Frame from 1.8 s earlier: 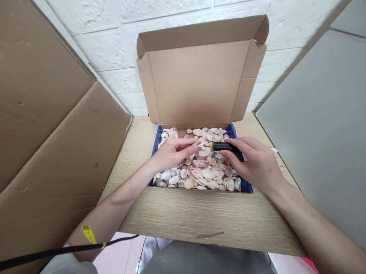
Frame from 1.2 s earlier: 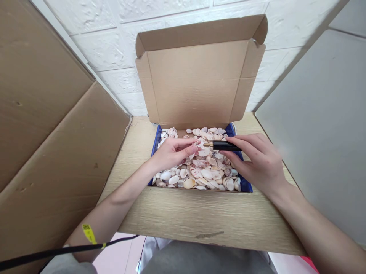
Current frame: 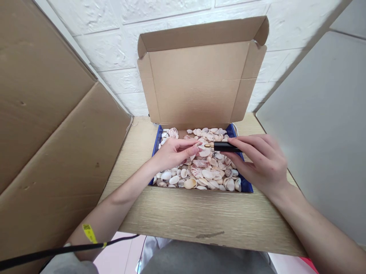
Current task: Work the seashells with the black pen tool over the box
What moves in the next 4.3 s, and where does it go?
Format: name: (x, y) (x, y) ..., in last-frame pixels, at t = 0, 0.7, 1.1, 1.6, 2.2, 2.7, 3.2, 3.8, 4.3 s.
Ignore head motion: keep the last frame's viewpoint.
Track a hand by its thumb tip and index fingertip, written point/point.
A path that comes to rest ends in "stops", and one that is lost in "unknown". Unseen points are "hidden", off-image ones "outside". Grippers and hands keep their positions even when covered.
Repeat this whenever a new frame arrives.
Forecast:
black pen-shaped rotary tool: (229, 147) (227, 151) (229, 148) (229, 146) (226, 155) (223, 156) stops
small pink ribbed seashell: (200, 145) (200, 145) (200, 145) (197, 146) (196, 147) (195, 148) stops
left hand: (202, 148)/(203, 144) (201, 148)/(202, 143) (202, 152)/(204, 147) (201, 151)/(202, 143) (201, 153)/(202, 147) (202, 157)/(202, 146) stops
right hand: (226, 149)/(223, 140) (219, 154)/(223, 147) (226, 149)/(225, 140) (222, 150)/(227, 141) (218, 158)/(222, 154) (216, 158)/(220, 154) (215, 161)/(217, 153) (213, 164)/(216, 152) (213, 165)/(214, 152)

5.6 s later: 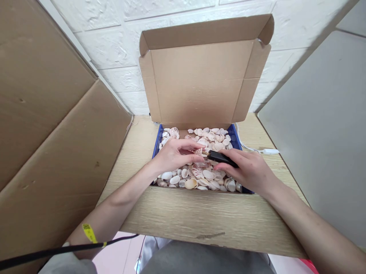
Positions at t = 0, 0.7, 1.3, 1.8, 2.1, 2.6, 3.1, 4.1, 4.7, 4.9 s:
black pen-shaped rotary tool: (222, 158) (222, 157) (226, 151) (226, 151) (228, 149) (230, 146) (228, 149) stops
small pink ribbed seashell: (199, 152) (200, 150) (196, 138) (196, 139) (199, 144) (202, 149) (199, 145) stops
left hand: (206, 161)/(206, 150) (207, 158)/(204, 148) (198, 138)/(199, 134) (196, 140)/(201, 133) (200, 146)/(204, 139) (202, 153)/(209, 145) (202, 148)/(204, 140) (203, 149)/(204, 142) stops
right hand: (215, 167)/(217, 156) (216, 162)/(217, 153) (218, 156)/(220, 148) (218, 155)/(222, 146) (221, 153)/(223, 144) (224, 150)/(225, 136) (223, 152)/(221, 140) (220, 155)/(223, 146) stops

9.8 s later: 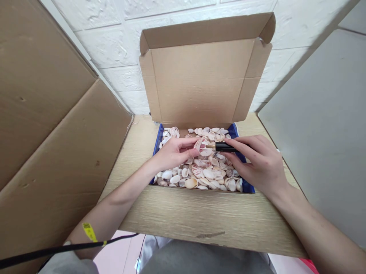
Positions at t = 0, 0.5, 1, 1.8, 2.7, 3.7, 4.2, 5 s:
left hand: (204, 151)/(207, 142) (203, 155)/(207, 142) (202, 154)/(205, 142) (203, 153)/(205, 143) (206, 156)/(208, 150) (204, 149)/(205, 148) (204, 149)/(204, 149) (204, 155)/(206, 146)

